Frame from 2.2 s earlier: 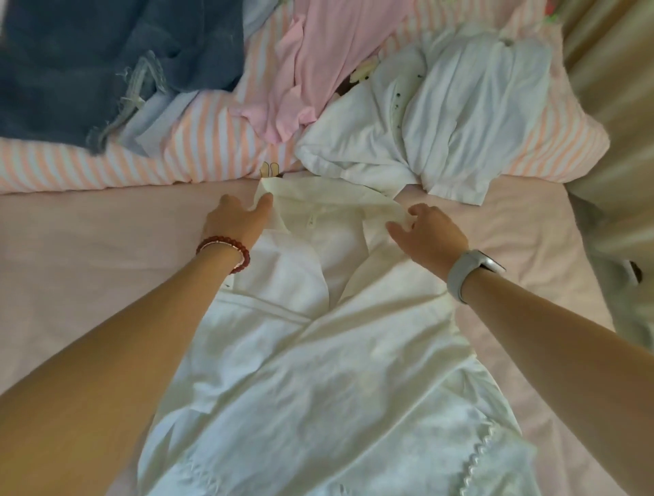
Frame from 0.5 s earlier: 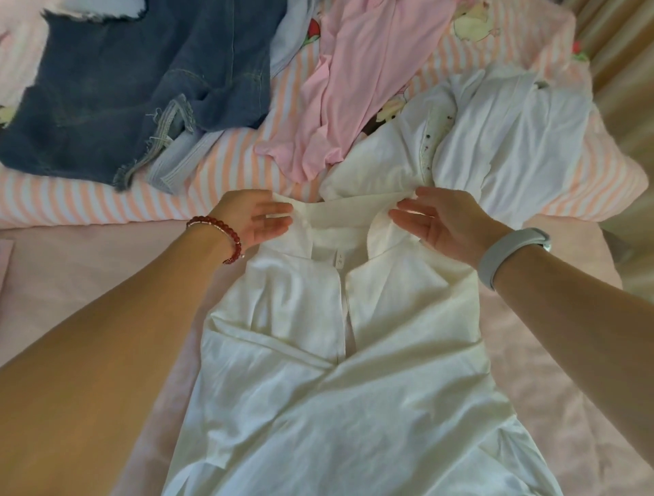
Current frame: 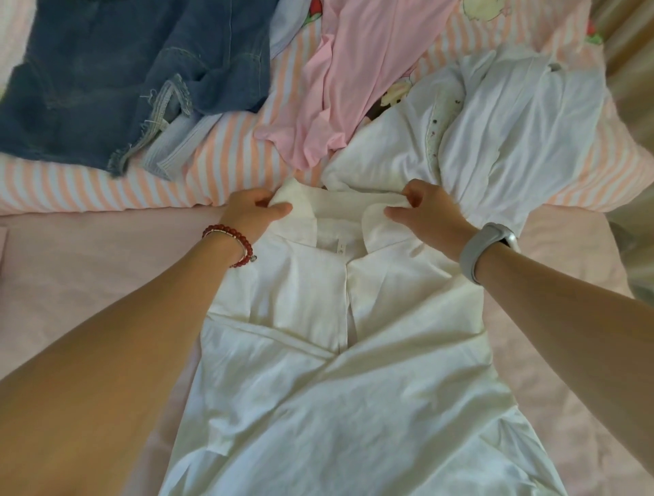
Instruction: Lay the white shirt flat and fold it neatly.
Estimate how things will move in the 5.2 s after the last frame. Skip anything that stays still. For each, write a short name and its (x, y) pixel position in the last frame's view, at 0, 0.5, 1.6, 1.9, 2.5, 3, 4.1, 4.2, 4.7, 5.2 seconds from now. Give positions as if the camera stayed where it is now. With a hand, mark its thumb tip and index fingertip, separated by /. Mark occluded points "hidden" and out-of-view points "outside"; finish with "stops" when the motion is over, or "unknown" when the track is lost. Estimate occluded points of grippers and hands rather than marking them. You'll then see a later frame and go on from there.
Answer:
cream-white collared shirt: (347, 368) outside outside outside outside outside outside outside outside outside
left hand: (289, 203)/(283, 207) (256, 439)/(275, 403) (260, 468)/(256, 406) (228, 408)/(236, 361) (202, 350)/(199, 338) outside outside/(393, 490) outside/(396, 488) outside outside
right hand: (384, 206)/(401, 206) (456, 419)/(449, 416) (480, 441)/(481, 402) (446, 394)/(435, 350) (537, 367)/(553, 363) outside outside outside outside outside

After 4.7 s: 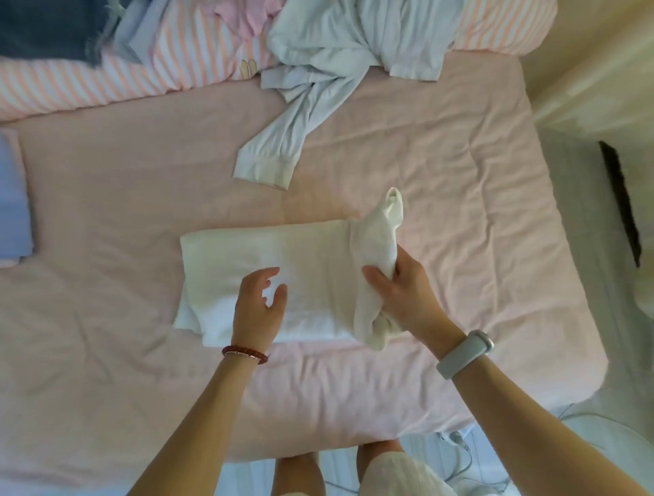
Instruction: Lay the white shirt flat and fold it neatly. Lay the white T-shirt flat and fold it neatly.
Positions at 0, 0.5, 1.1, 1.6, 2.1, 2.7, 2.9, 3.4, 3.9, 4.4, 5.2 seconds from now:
cream-white collared shirt: (301, 281) (284, 275) (266, 281) (270, 281) (272, 281) (52, 249) outside outside outside stops
white long-sleeved T-shirt with lettering: (342, 51) (342, 51) (342, 51) (342, 51) (342, 51) (342, 51) (342, 51) (342, 51) (342, 51) (342, 51) (362, 53)
left hand: (280, 284)/(280, 267) (180, 279)/(197, 286) (178, 271)/(161, 245) (212, 268)/(197, 240) (205, 274)/(200, 266) outside outside outside (38, 243)/(12, 206) (328, 225)/(290, 185) (285, 193)/(288, 190)
right hand: (364, 265)/(367, 258) (207, 288)/(206, 270) (259, 277)/(258, 246) (307, 300)/(315, 272) (306, 276)/(303, 269) (6, 246)/outside outside outside (117, 241)/(125, 213) (360, 130)/(371, 87) (337, 209)/(333, 206)

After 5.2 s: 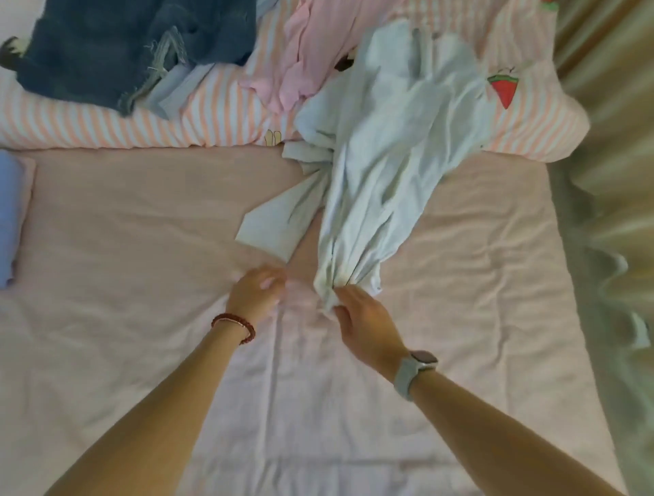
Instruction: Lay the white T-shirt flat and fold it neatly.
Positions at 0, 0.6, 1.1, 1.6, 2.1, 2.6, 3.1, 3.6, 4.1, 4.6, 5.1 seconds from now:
white long-sleeved T-shirt with lettering: (388, 153) (348, 276) (303, 334) (296, 365) (309, 355) hidden hidden hidden hidden hidden hidden
left hand: (286, 273)/(289, 270) (286, 423)/(311, 405) (196, 446)/(210, 424) (330, 327)/(346, 307) (311, 344)/(317, 349) unknown
right hand: (338, 304)/(334, 299) (378, 440)/(375, 409) (324, 381)/(342, 345) (394, 370)/(395, 343) (413, 295)/(401, 297) unknown

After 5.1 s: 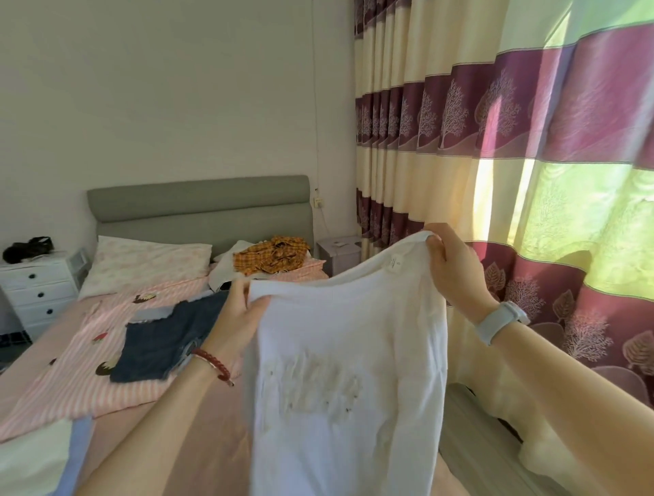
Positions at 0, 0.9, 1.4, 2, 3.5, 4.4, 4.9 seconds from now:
white long-sleeved T-shirt with lettering: (347, 384) (305, 410) (297, 405) (323, 430) (269, 449) (285, 450) (292, 449)
left hand: (268, 291)/(264, 285) (214, 278)/(216, 294) (224, 289)/(227, 276) (215, 306)/(196, 325) (229, 495)/(215, 488) (348, 484)/(337, 458) (328, 462)/(325, 457)
right hand: (433, 235)/(421, 230) (376, 297)/(357, 278) (383, 280)/(367, 281) (422, 298)/(409, 291) (318, 461)/(316, 456) (390, 465)/(387, 466) (377, 453)/(379, 463)

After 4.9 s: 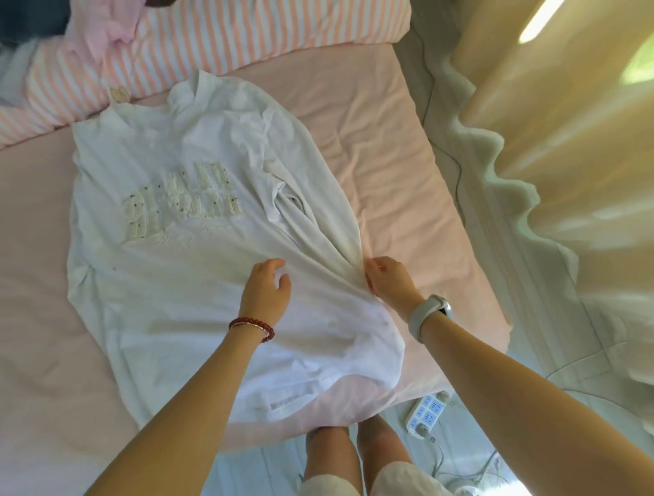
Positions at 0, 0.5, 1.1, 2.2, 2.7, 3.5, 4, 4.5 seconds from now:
white long-sleeved T-shirt with lettering: (220, 256) (210, 231) (227, 223) (226, 210) (236, 238) (234, 265) (196, 277) (194, 279)
left hand: (282, 272)/(282, 258) (272, 168)/(276, 165) (279, 104)/(287, 91) (322, 245)/(317, 218) (335, 348)/(318, 318) (155, 411)/(134, 414) (121, 438)/(120, 450) (104, 397)/(117, 395)
right hand: (367, 262)/(367, 279) (439, 132)/(434, 134) (329, 177)/(334, 185) (370, 278)/(377, 272) (408, 321)/(414, 342) (274, 412)/(256, 381) (242, 431)/(211, 396) (186, 417)/(184, 393)

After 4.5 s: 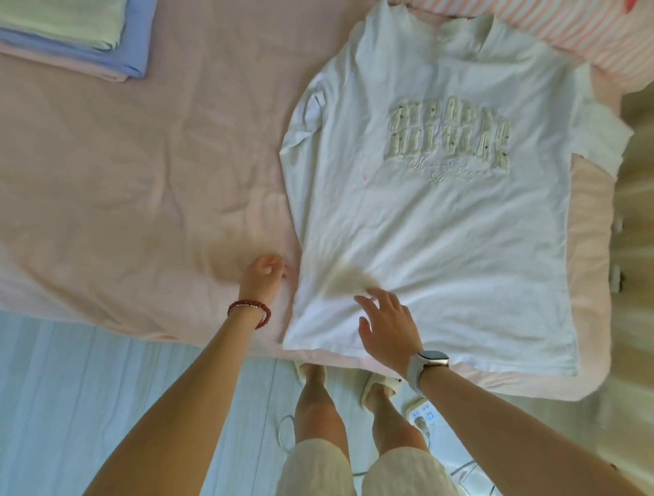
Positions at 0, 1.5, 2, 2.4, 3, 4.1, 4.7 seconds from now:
white long-sleeved T-shirt with lettering: (439, 199) (430, 160) (405, 144) (391, 123) (403, 139) (447, 180) (444, 189)
left hand: (279, 260)/(287, 264) (232, 112)/(229, 119) (195, 97)/(179, 104) (153, 112)/(143, 123) (201, 120)/(209, 133) (369, 54)/(360, 65) (381, 84)/(389, 61)
right hand: (361, 313)/(353, 292) (328, 100)/(329, 78) (310, 99)/(315, 76) (261, 121)/(265, 97) (236, 153)/(252, 157) (469, 195)/(471, 191) (527, 191)/(546, 176)

